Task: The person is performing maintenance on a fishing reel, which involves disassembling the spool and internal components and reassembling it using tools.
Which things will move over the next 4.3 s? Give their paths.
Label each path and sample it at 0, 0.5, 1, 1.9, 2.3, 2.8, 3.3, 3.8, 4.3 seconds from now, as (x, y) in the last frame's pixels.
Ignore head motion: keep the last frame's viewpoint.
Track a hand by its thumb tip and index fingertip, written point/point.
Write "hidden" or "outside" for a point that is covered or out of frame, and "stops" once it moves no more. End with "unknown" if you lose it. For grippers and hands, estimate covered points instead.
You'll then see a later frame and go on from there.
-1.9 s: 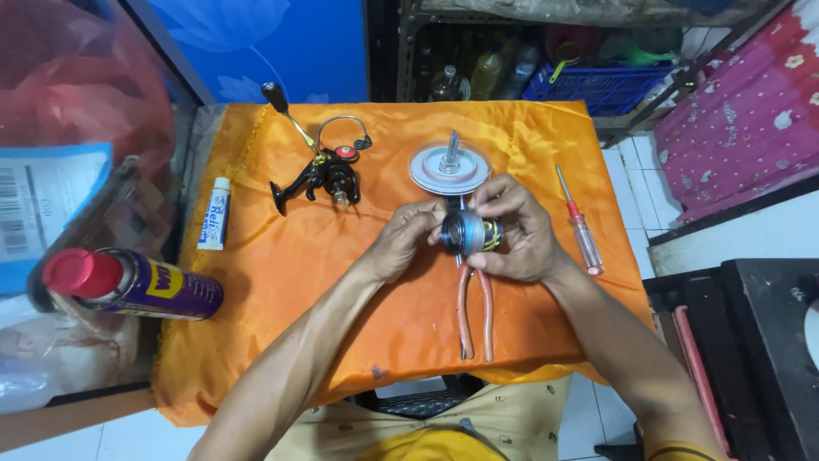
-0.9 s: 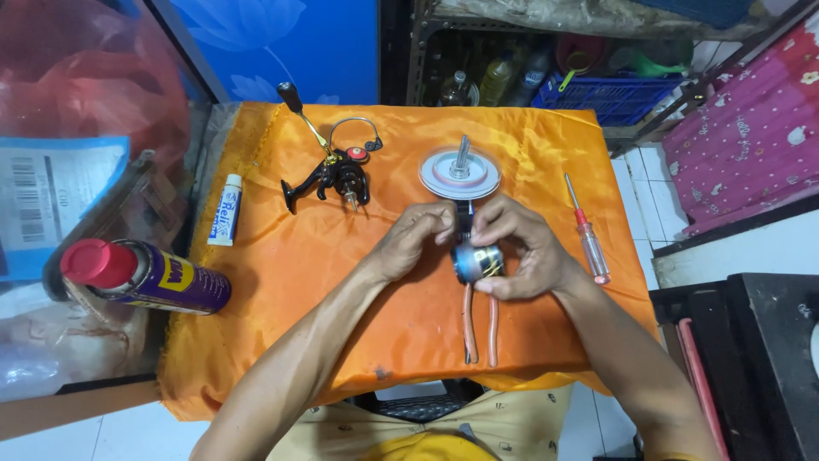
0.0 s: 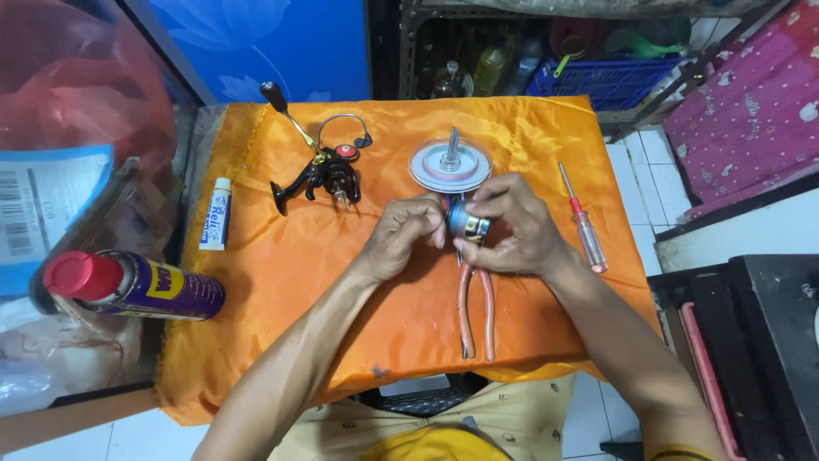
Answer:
black and gold reel spool with blue line: (467, 224) (467, 259) (481, 205) (479, 207) (462, 261) (473, 208) (462, 247) (478, 212) (467, 217)
left hand: (438, 218)/(441, 245) (443, 221)/(435, 245) (456, 232)/(452, 256) (452, 228)/(452, 251) (439, 225)/(430, 243) (447, 228)/(441, 251) (437, 214)/(438, 238) (449, 228)/(447, 249) (440, 217)/(441, 240)
right hand: (458, 242)/(469, 209) (467, 286)/(465, 241) (473, 227)/(500, 189) (467, 228)/(490, 185) (456, 287)/(450, 242) (460, 226)/(479, 189) (459, 268)/(453, 233) (472, 235)/(490, 194) (458, 234)/(467, 201)

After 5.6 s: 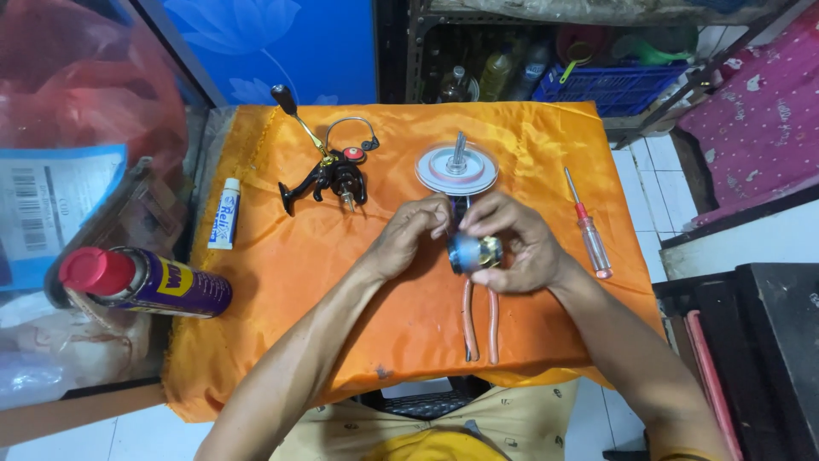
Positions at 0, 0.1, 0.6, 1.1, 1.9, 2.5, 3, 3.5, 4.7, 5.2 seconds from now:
black and gold reel spool with blue line: (475, 252) (467, 251) (485, 218) (471, 217) (469, 211) (469, 243) (478, 232) (477, 204) (468, 242) (480, 220)
right hand: (473, 279)/(473, 231) (461, 274)/(460, 238) (474, 241)/(501, 205) (463, 234)/(473, 201) (459, 229)/(473, 196) (462, 263)/(459, 228) (476, 255)/(489, 210) (467, 223)/(489, 191) (462, 262)/(459, 225) (483, 241)/(493, 198)

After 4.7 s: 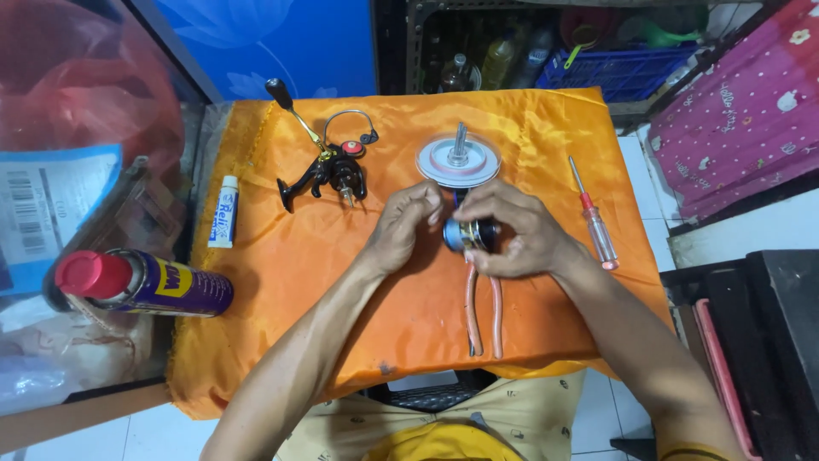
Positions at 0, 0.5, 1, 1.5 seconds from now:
black and gold reel spool with blue line: (470, 234) (482, 212) (470, 207) (477, 206)
left hand: (439, 200)/(434, 222) (453, 214)/(453, 238) (444, 209)/(447, 229) (451, 220)/(454, 233)
right hand: (464, 255)/(461, 218) (485, 233)/(495, 188) (463, 229)/(473, 190) (472, 233)/(492, 188)

